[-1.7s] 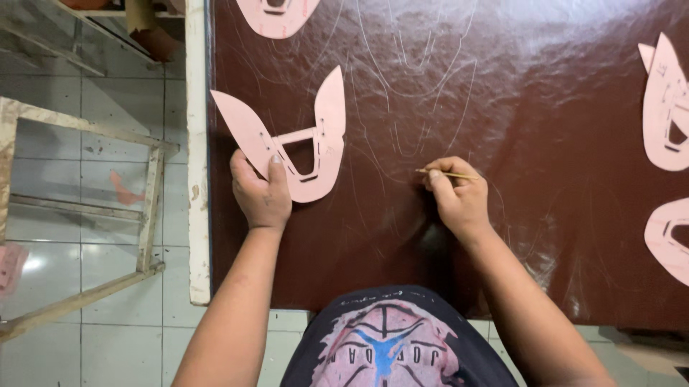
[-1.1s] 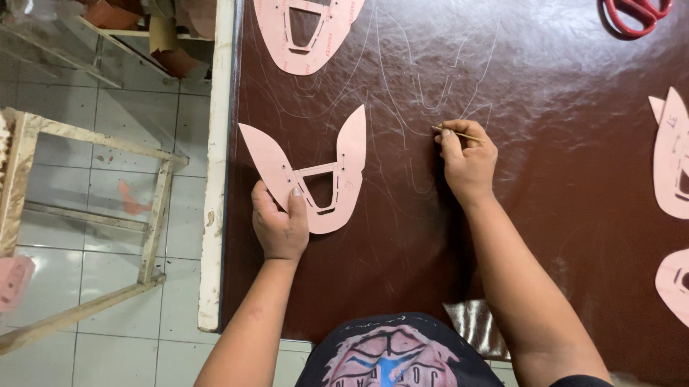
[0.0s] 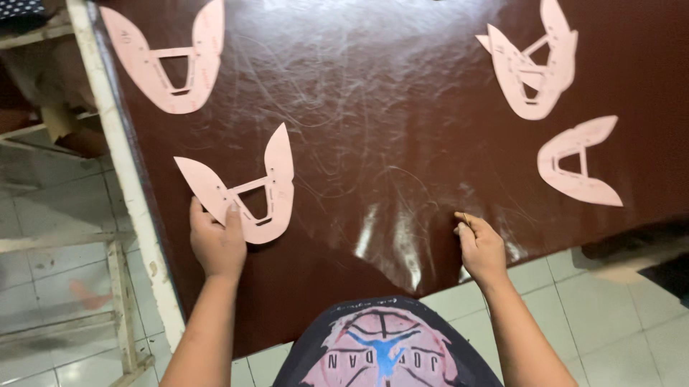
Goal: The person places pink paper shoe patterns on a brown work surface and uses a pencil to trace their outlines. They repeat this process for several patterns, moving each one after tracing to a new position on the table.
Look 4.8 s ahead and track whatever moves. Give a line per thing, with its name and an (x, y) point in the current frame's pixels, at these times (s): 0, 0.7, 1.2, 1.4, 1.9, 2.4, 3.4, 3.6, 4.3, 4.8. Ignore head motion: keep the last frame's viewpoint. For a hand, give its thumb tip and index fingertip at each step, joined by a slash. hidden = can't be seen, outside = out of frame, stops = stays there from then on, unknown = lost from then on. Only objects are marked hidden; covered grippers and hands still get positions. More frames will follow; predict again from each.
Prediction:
thin yellow pencil: (463, 219) (590, 132) (608, 88) (580, 66) (551, 5) (531, 32) (477, 106) (453, 126) (466, 116) (466, 117)
pink paper shoe pattern: (248, 187) (279, 152) stops
pink paper shoe pattern marked 38: (535, 46) (535, 46) (535, 46) (535, 46) (520, 53) outside (437, 139) (428, 136) (421, 127) (421, 127)
left hand: (233, 206)/(199, 191) (342, 248)/(307, 239) (344, 254)/(310, 248) (344, 252)/(312, 245) (356, 242)/(323, 234) (365, 238)/(332, 228) (401, 190)/(374, 169) (411, 179)/(375, 152) (394, 162)/(374, 132) (396, 164)/(375, 133)
right hand: (463, 226)/(458, 215) (577, 134)/(577, 126) (592, 99)/(588, 94) (563, 72)/(572, 63) (528, 35)/(545, 23) (614, 22)/(616, 14) (467, 121)/(459, 105) (453, 146)/(444, 123) (452, 137)/(453, 106) (453, 141)/(456, 103)

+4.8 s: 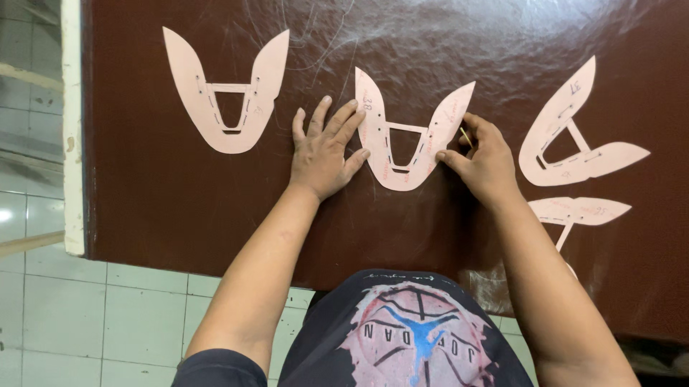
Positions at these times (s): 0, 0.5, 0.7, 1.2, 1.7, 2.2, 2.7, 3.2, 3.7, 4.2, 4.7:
thin yellow pencil: (466, 137) (472, 136) (473, 137) (473, 136) (473, 136) (474, 135) (471, 135) (461, 107) hidden hidden hidden
left hand: (369, 154)/(361, 112) (371, 153)/(364, 114) (371, 153)/(365, 115) (372, 152)/(366, 114) (374, 153)/(366, 113) (375, 153)/(368, 113) (376, 154)/(366, 109) (395, 155)/(381, 131) (419, 175)/(416, 155) (403, 153)/(380, 135) (391, 153)/(387, 140)
right hand: (440, 156)/(464, 117) (449, 151)/(466, 117) (449, 150)/(466, 116) (449, 150)/(468, 114) (450, 150)/(469, 115) (451, 150)/(470, 114) (449, 150)/(470, 115) (450, 111)/(452, 105) (369, 142)/(370, 138) (363, 63)/(366, 66) (389, 94)/(395, 94)

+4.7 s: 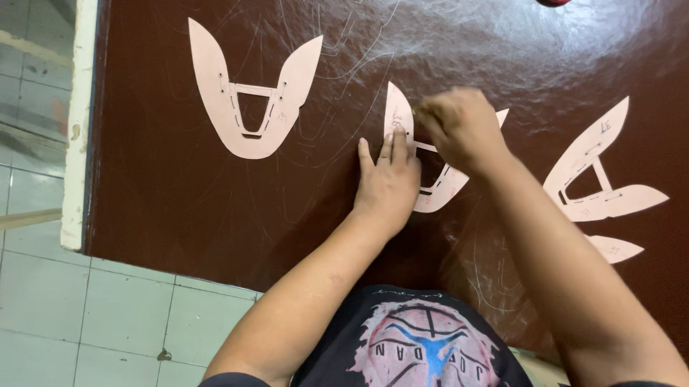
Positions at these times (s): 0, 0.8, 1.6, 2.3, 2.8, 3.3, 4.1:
thin yellow pencil: hidden (432, 156) (474, 151) (526, 109) (478, 175) hidden hidden
left hand: (410, 172)/(407, 158) (405, 188)/(403, 138) (407, 177)/(428, 145) (404, 179)/(427, 145) (403, 176)/(423, 144) (405, 194)/(403, 144) (450, 189)/(440, 157)
right hand: (416, 114)/(421, 115) (433, 170)/(428, 161) (470, 154)/(471, 148) (523, 107)/(526, 105) (479, 181)/(483, 178) (420, 227)/(414, 214) (407, 190)/(402, 183)

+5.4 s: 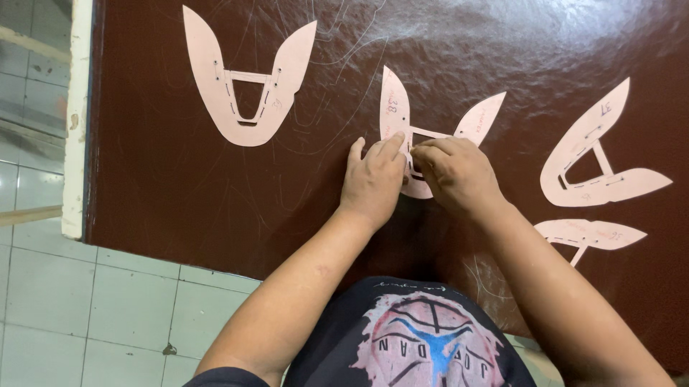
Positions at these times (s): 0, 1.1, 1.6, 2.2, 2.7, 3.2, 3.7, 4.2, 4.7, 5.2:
thin yellow pencil: (418, 152) (429, 167) (430, 169) (434, 181) (463, 170) (464, 161) (460, 161) (471, 153) (468, 148) (473, 134)
left hand: (402, 169)/(402, 161) (405, 182)/(401, 164) (403, 176)/(403, 160) (409, 186)/(405, 151) stops
right hand: (422, 161)/(418, 152) (424, 172)/(425, 164) (425, 172)/(425, 165) (429, 188)/(428, 181) (453, 174)/(456, 170) (457, 162)/(460, 158) (457, 160)/(461, 156) (474, 151)/(474, 149) (475, 148)/(475, 145) (480, 139)/(479, 134)

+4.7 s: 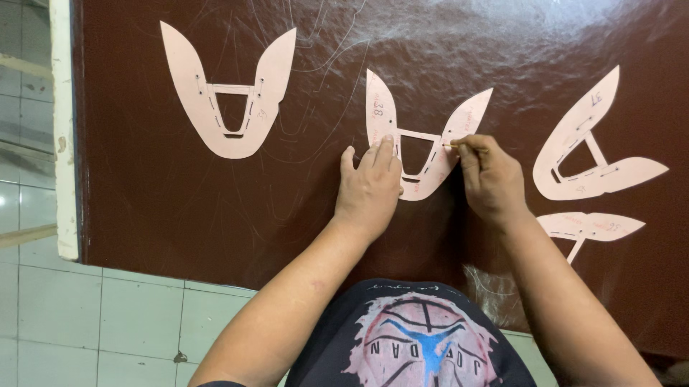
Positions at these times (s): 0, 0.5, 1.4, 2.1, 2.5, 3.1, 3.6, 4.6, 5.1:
thin yellow pencil: (458, 146) (461, 132) (417, 131) (408, 148) (417, 165) (420, 171) (421, 176) hidden hidden
pink paper shoe pattern marked 38: (419, 135) (419, 135) (419, 135) (419, 134) (419, 133) (419, 133) (419, 133) (375, 118) (355, 121)
left hand: (399, 190)/(395, 159) (399, 190)/(393, 159) (392, 180)/(391, 160) (393, 179)/(391, 156) (392, 181)/(391, 155) (397, 186)/(392, 156) (394, 181)/(392, 155) (367, 180)/(353, 145) (350, 181)/(338, 148)
right hand: (464, 146)/(464, 143) (468, 137)/(468, 132) (408, 133)/(408, 126) (411, 158)/(410, 147) (414, 171)/(412, 160) (416, 177)/(414, 166) (421, 184)/(416, 173) outside unknown

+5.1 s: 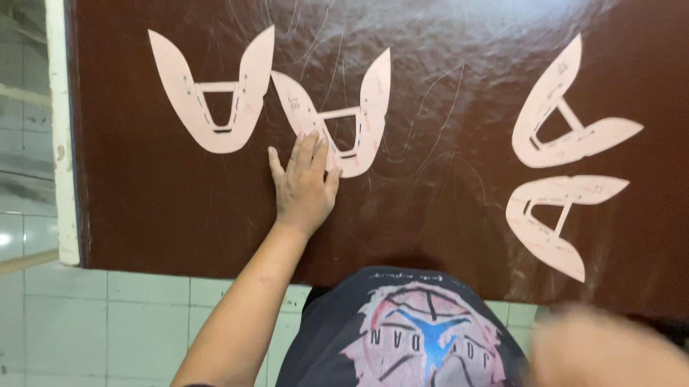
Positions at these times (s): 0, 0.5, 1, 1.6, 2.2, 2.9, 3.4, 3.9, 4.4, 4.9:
thin yellow pencil: hidden (476, 217) (478, 214) (475, 215) (433, 111) (413, 129) (446, 134) (468, 23) (474, 25) (478, 27)
pink paper shoe pattern marked 38: (338, 113) (338, 111) (338, 111) (338, 111) (334, 113) (356, 125) (371, 128) (402, 39) (402, 45) (400, 45)
left hand: (338, 170)/(323, 140) (293, 211)/(268, 182) (288, 218)/(264, 189) (282, 220)/(262, 192) (302, 157)/(288, 137) (351, 174)/(329, 139) (366, 170)/(363, 154) (362, 66)/(347, 16) stops

